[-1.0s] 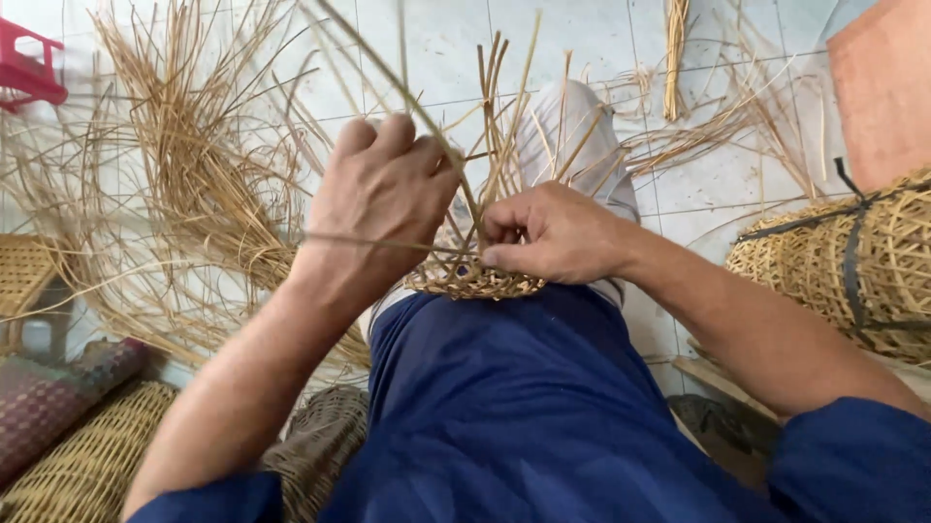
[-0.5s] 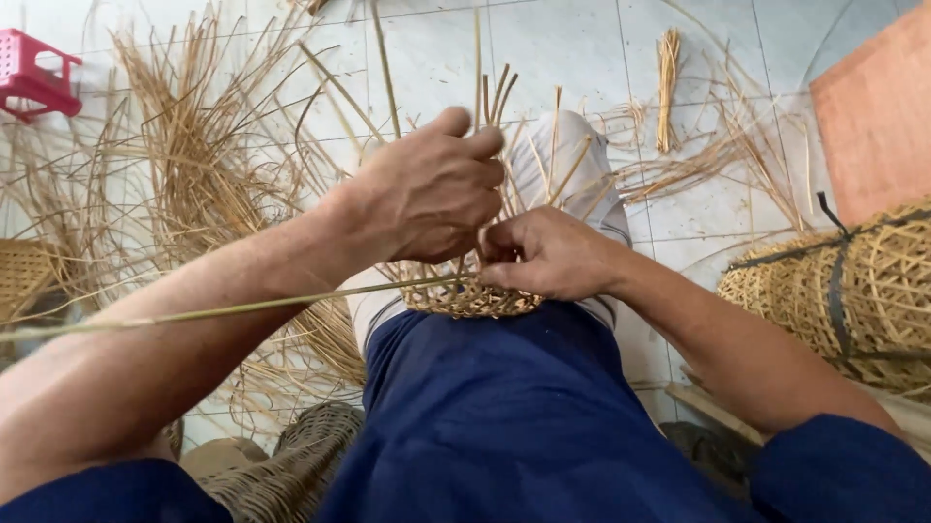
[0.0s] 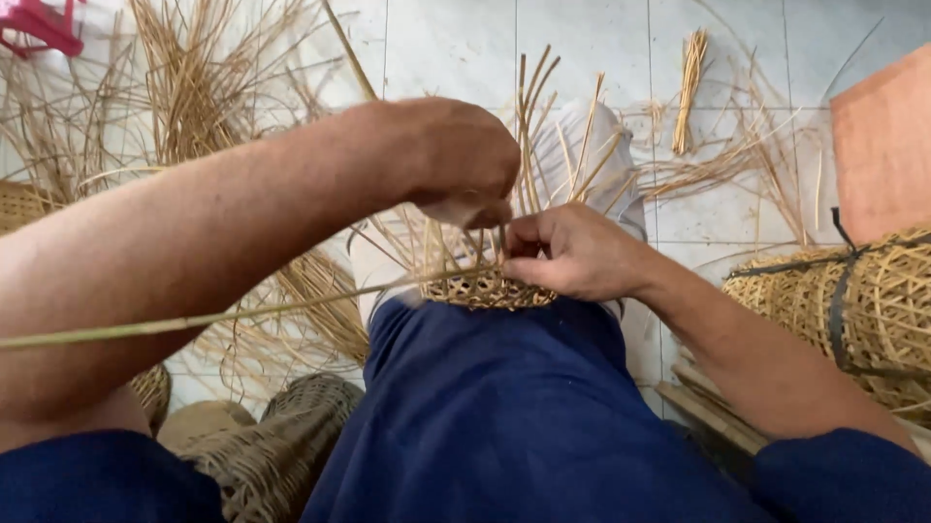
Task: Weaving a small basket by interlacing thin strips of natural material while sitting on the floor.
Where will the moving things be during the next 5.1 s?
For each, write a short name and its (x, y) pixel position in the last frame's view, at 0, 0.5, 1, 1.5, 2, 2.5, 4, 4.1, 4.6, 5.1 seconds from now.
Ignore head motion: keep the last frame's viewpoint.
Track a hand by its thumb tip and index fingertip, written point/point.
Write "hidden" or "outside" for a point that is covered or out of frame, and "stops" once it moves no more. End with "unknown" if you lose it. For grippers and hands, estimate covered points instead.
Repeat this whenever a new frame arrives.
left hand: (487, 215)/(447, 217) (467, 217)/(445, 210) (363, 44)/(337, 49) (449, 289)/(462, 242) (463, 268)/(453, 253) (461, 256)/(441, 252) (473, 274)/(469, 261) (474, 270)/(471, 259) (491, 268)/(481, 261) (485, 273)/(487, 268)

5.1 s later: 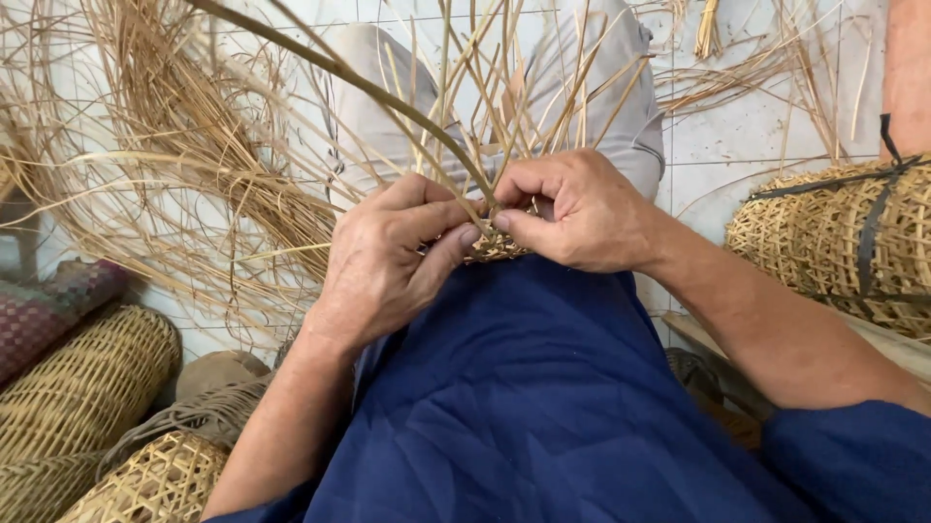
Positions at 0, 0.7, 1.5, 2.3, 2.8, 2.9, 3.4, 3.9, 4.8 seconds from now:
left hand: (475, 226)/(478, 219) (481, 224)/(468, 227) (480, 230)/(468, 218) (468, 237)/(469, 189) (476, 250)/(466, 188) (478, 250)/(469, 192) (480, 251)/(469, 196) (479, 246)/(462, 191) (479, 250)/(460, 198)
right hand: (497, 218)/(507, 224) (542, 116)/(584, 37) (453, 198)/(455, 191) (537, 131)/(519, 113) (506, 229)/(496, 187) (505, 226)/(476, 181) (518, 245)/(471, 167) (529, 230)/(515, 164) (497, 186)/(467, 149)

